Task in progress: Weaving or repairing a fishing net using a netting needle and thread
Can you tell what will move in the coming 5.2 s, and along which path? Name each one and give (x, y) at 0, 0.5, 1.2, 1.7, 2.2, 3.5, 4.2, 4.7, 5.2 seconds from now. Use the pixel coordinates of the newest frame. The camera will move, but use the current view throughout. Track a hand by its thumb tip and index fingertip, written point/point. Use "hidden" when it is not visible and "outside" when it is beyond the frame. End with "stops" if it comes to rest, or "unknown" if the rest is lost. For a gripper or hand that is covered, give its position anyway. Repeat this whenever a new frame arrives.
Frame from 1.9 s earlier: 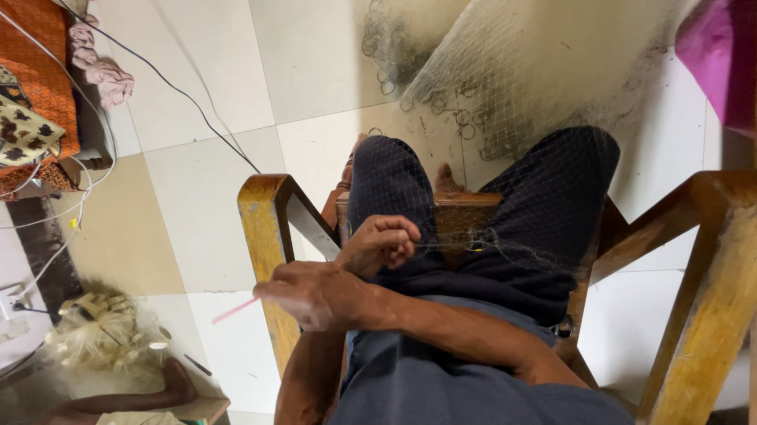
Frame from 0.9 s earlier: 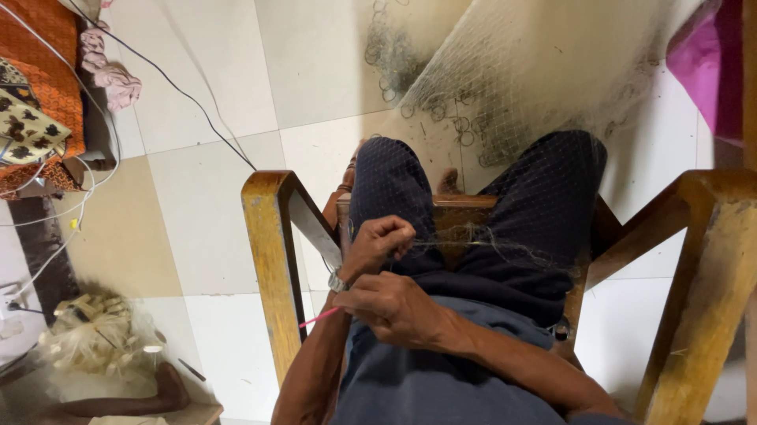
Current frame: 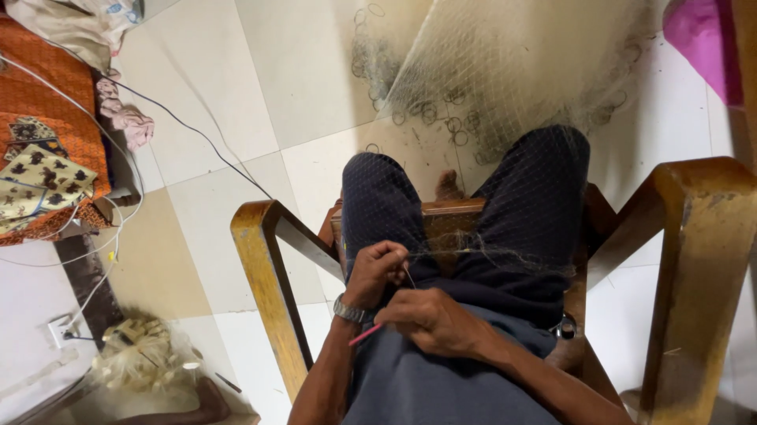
pink netting needle: (374, 329) (448, 251) (449, 241) (409, 239) (322, 279) (272, 306) (266, 294) (258, 288) (256, 277)
translucent fishing net: (503, 122) (468, 122) (404, 125) (411, 126) (449, 124) (477, 127) stops
left hand: (403, 253)/(407, 254) (392, 234)/(395, 233) (383, 235)/(386, 234) (372, 231)/(374, 232) (385, 229)/(388, 228) (409, 217)/(410, 216) (401, 221)/(396, 211) (404, 226)/(400, 218) (411, 246)/(403, 221)
right hand: (387, 319)/(372, 320) (454, 260)/(449, 250) (452, 253)/(452, 244) (422, 244)/(411, 236) (322, 271)/(323, 273) (279, 296)/(266, 304) (267, 289)/(259, 295) (265, 285)/(245, 288) (266, 270)/(239, 270)

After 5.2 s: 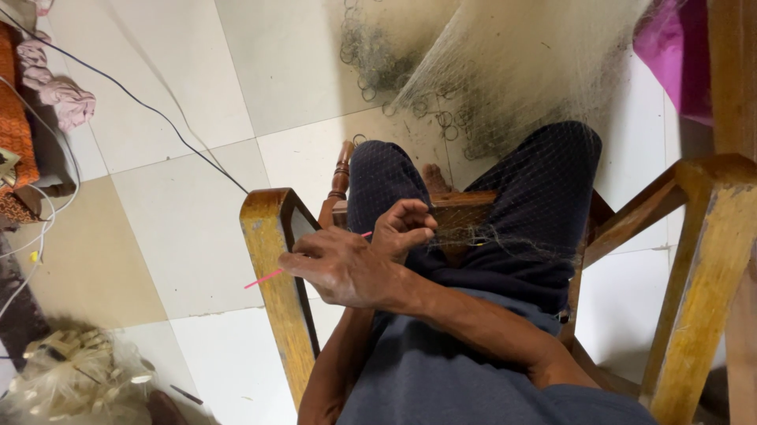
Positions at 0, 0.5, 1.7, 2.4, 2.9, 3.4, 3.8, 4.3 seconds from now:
pink netting needle: (290, 268) (285, 269) (458, 242) (451, 240) (442, 231) (442, 224) (444, 226) (442, 195)
left hand: (434, 234)/(425, 209) (435, 236)/(424, 210) (437, 226)/(420, 215) (440, 224)/(422, 214) (438, 229)/(422, 219) (445, 233)/(443, 220) (445, 233)/(447, 222) (439, 227)/(438, 214)
right hand: (299, 261)/(272, 261) (296, 265)/(277, 265) (462, 253)/(458, 246) (450, 249)/(447, 242) (442, 242)/(441, 235) (444, 237)/(445, 233) (449, 232)/(453, 226) (443, 175)/(443, 180)

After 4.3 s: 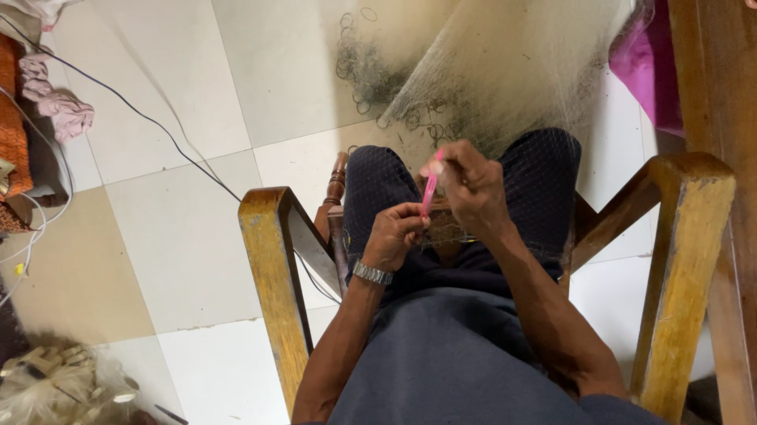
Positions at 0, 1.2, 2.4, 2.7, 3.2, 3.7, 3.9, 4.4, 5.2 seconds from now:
pink netting needle: (432, 183) (281, 247) (462, 207) (463, 232) (445, 229) (331, 283) (287, 305) (309, 234) (414, 86)
translucent fishing net: (497, 122) (487, 118) (486, 118) (489, 121) (494, 121) (492, 123) (489, 122) (487, 121) (534, 99)
left hand: (430, 223)/(429, 211) (417, 228)/(418, 217) (422, 220)/(424, 218) (423, 218)/(423, 220) (423, 219)/(422, 220) (422, 216)/(421, 220) (411, 216)/(415, 225) (413, 211)/(417, 204) (472, 299)/(481, 294)
right hand: (432, 165)/(433, 169) (276, 256)/(249, 251) (456, 207)/(440, 200) (461, 230)/(450, 227) (445, 231)/(442, 218) (333, 277)/(313, 281) (291, 298)/(267, 311) (333, 248)/(302, 233) (423, 102)/(410, 96)

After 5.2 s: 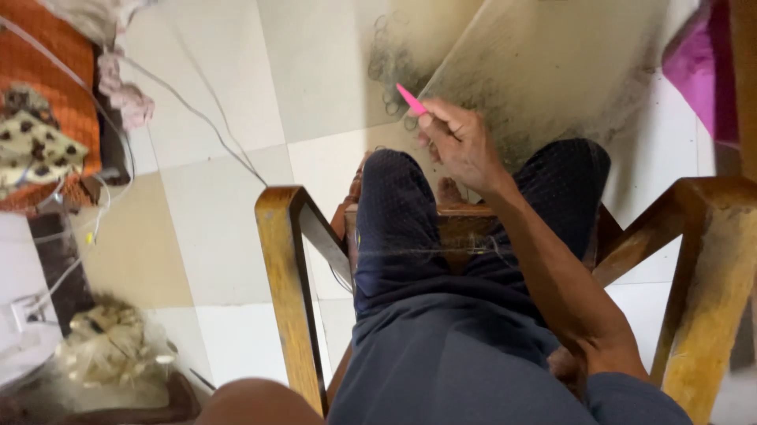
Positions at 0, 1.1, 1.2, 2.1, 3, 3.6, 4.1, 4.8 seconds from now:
pink netting needle: (416, 106) (355, 135) (351, 132) (343, 147) (348, 167) (365, 160) (450, 241) (448, 250)
translucent fishing net: (520, 125) (519, 133) (517, 132) (519, 135) (518, 138) (508, 139) (498, 139) (505, 141)
left hand: (448, 319)/(461, 313) (432, 231)/(433, 224) (430, 231)/(432, 225) (419, 231)/(420, 234) (420, 255)/(435, 246) (433, 245)/(435, 247) (431, 244)/(431, 247) (429, 248)/(434, 253)
right hand: (424, 121)/(412, 116) (370, 141)/(365, 150) (365, 140)/(360, 147) (361, 153)/(358, 164) (362, 170)/(357, 178) (379, 168)/(369, 172) (460, 237)/(463, 237) (457, 245)/(460, 249)

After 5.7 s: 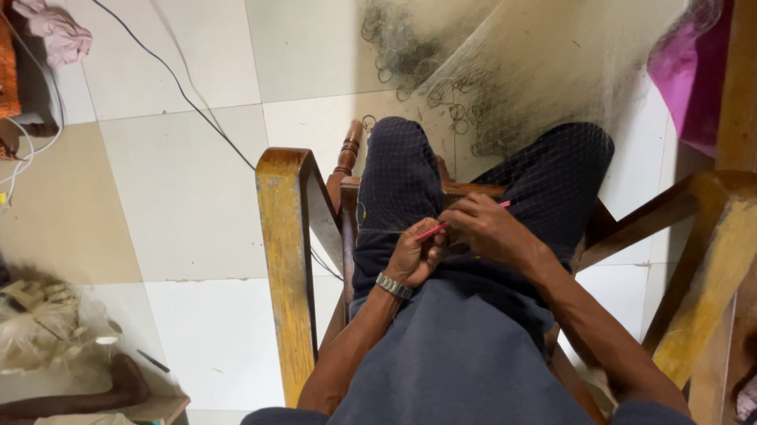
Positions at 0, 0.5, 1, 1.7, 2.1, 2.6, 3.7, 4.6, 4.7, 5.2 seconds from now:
pink netting needle: (450, 224) (420, 241) (300, 237) (299, 226) (294, 225) (295, 229) (284, 243) (436, 190) (453, 211) (451, 248)
translucent fishing net: (523, 109) (526, 110) (524, 112) (521, 107) (516, 106) (514, 108) (503, 110) (496, 116) (497, 112) (507, 115)
left hand: (436, 222)/(436, 230) (428, 225)/(430, 229) (424, 236)/(430, 230) (432, 234)/(438, 225) (402, 244)/(406, 236) (389, 253)/(392, 248) (427, 228)/(427, 227) (424, 229)/(423, 228) (424, 227)/(423, 228) (428, 228)/(429, 230)
right hand: (449, 229)/(439, 223) (408, 243)/(407, 239) (314, 234)/(313, 237) (315, 226)/(311, 229) (311, 226)/(301, 225) (313, 231)/(304, 228) (301, 247)/(289, 242) (452, 194)/(441, 188) (464, 220)/(458, 212) (462, 256)/(457, 253)

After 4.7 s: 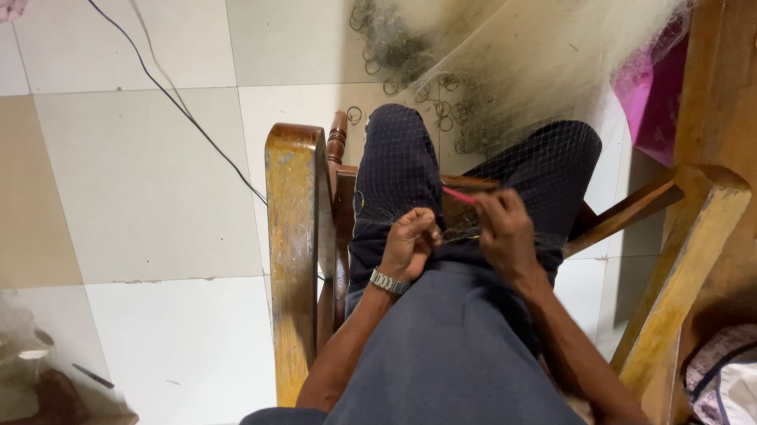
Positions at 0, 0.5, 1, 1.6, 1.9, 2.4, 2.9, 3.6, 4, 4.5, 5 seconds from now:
pink netting needle: (466, 198) (461, 236) (458, 236) (454, 230) (447, 215) (447, 221) (409, 122) (323, 164) (308, 180) (349, 191) (456, 240)
translucent fishing net: (512, 103) (519, 107) (526, 108) (524, 108) (522, 105) (522, 105) (516, 103) (517, 103) (519, 105) stops
right hand: (477, 207)/(471, 200) (472, 244)/(467, 240) (467, 245)/(464, 240) (460, 238)/(457, 233) (449, 226)/(449, 220) (438, 188)/(444, 194) (412, 133)/(396, 131) (328, 178)/(317, 187) (319, 193)/(307, 186) (384, 207)/(358, 184) (464, 251)/(460, 243)

